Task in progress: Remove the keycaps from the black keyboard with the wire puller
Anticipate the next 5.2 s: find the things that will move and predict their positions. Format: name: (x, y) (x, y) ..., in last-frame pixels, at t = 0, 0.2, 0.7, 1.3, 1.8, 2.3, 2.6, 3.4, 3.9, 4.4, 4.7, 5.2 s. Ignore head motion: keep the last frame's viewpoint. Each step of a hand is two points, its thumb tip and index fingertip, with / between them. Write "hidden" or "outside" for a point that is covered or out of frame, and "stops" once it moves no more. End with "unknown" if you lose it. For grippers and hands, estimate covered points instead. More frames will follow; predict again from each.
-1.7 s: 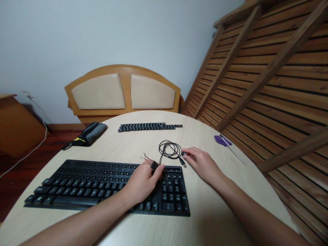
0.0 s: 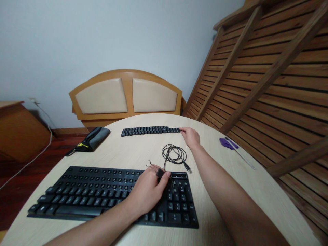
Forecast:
wire keycap puller: (160, 174) (160, 173) (162, 175) (164, 177) (167, 179) (167, 180) (168, 180) (165, 177) stops
small black keycap: hidden hidden hidden hidden hidden hidden (180, 183) (190, 172) (195, 160) (191, 146) (187, 136) (184, 130)
left hand: (169, 171)/(167, 181) (168, 171)/(166, 181) (170, 173)/(170, 181) (174, 178)/(175, 180) (176, 179)/(177, 184) (175, 177)/(175, 186) (176, 177)/(176, 191) (173, 173)/(173, 185) stops
right hand: (182, 132)/(180, 129) (182, 132)/(180, 129) (185, 144)/(182, 134) (185, 197)/(179, 187) (183, 195)/(179, 188) (182, 194)/(177, 188) (181, 192)/(177, 189) (190, 173)/(187, 171) (194, 159)/(192, 157) (190, 146)/(189, 145) (187, 136)/(186, 135) (184, 132)/(183, 130)

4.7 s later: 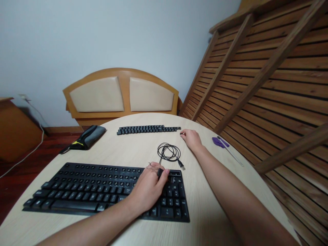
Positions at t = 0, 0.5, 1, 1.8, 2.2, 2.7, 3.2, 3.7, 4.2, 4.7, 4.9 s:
black keyboard: (108, 190) (108, 190) (108, 190) (108, 190) (108, 190) (108, 190) (101, 192) stops
left hand: (168, 169)/(167, 179) (167, 169)/(167, 179) (167, 170)/(167, 178) (167, 169)/(167, 178) (168, 169)/(168, 178) (168, 169)/(169, 177) (168, 167)/(167, 176) (164, 168)/(165, 175) (165, 169)/(166, 178) (169, 173)/(168, 184) (172, 174)/(172, 185)
right hand: (182, 135)/(181, 134) (179, 131)/(178, 129) (178, 131)/(177, 128) (179, 131)/(178, 128) (182, 138)/(180, 130) (185, 221)/(173, 171) (179, 227)/(167, 174) (174, 201)/(172, 184) (176, 199)/(173, 186) (176, 200)/(171, 184) (175, 199)/(168, 185)

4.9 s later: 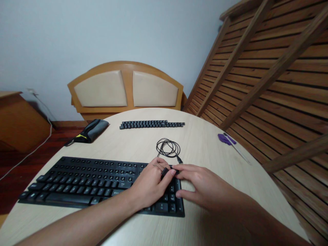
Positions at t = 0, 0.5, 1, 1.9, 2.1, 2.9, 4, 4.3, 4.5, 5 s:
wire keycap puller: (165, 172) (164, 170) (157, 165) stops
long black keycap: (178, 185) (178, 180) (179, 183) (192, 156) (192, 156) (191, 140) (186, 127) stops
left hand: (175, 170)/(174, 181) (174, 168)/(169, 184) (168, 160)/(165, 175) stops
right hand: (177, 195)/(171, 181) (179, 192)/(176, 186) (179, 192)/(181, 186) (193, 152)/(190, 152) (193, 152)/(191, 151) (190, 143)/(190, 138) (186, 129)/(185, 125) (185, 128)/(185, 125) (185, 128)/(185, 124) (185, 143)/(186, 133)

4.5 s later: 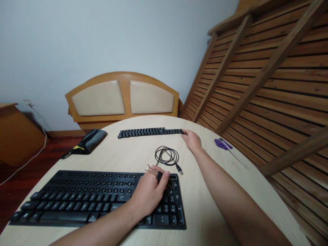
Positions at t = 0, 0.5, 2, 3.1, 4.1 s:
black keyboard: (100, 197) (100, 197) (154, 194) (158, 196) (168, 195)
wire keycap puller: (159, 176) (158, 175) (121, 163) (116, 163) (122, 166)
coiled black USB cable: (167, 156) (167, 156) (190, 154) (191, 154) (196, 147)
left hand: (168, 171)/(165, 185) (167, 169)/(166, 184) (134, 163)/(124, 176) (130, 162)/(120, 177) (136, 166)/(132, 182)
right hand: (182, 135)/(182, 131) (183, 150)/(184, 140) (202, 162)/(201, 159) (189, 155)/(194, 155) (179, 173)/(184, 158)

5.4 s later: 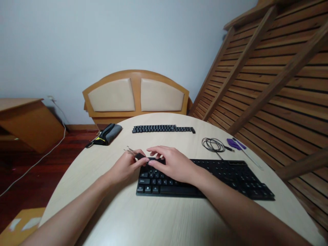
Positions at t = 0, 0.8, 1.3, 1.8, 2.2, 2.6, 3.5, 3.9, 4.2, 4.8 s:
wire keycap puller: (140, 157) (156, 150) (153, 154) (154, 156) (153, 156) (154, 158) (156, 157) (159, 152) (160, 151) (158, 153)
wide black keycap: (145, 176) (145, 176) (145, 176) (145, 176) (145, 176) (145, 176) (146, 173) (146, 169) (139, 150) (134, 133)
left hand: (149, 158)/(146, 162) (149, 194)/(153, 156) (145, 177)/(145, 167) (145, 176)/(143, 171) (144, 176)/(143, 173) (146, 175)/(144, 173) (146, 173)/(144, 176) (145, 170)/(144, 171) (139, 152)/(138, 152) (135, 136)/(134, 135)
right hand: (150, 163)/(144, 151) (154, 158)/(153, 150) (150, 157)/(149, 154) (148, 160)/(148, 158) (150, 159)/(147, 159) (151, 162)/(148, 159) (150, 158)/(152, 168) (153, 152)/(152, 160) stops

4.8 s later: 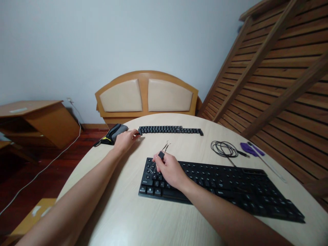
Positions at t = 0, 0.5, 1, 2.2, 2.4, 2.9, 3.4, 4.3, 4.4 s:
left hand: (140, 137)/(139, 136) (139, 137)/(138, 135) (138, 136)/(138, 133) (148, 139)/(149, 137) (149, 155)/(151, 156) (153, 181)/(155, 170) (155, 181)/(155, 172) stops
right hand: (155, 155)/(154, 162) (155, 156)/(153, 163) (155, 157)/(153, 164) (155, 152)/(153, 161) (159, 150)/(156, 159) (158, 154)/(158, 161) (157, 160)/(158, 170) (156, 163)/(153, 171) (156, 164)/(153, 171)

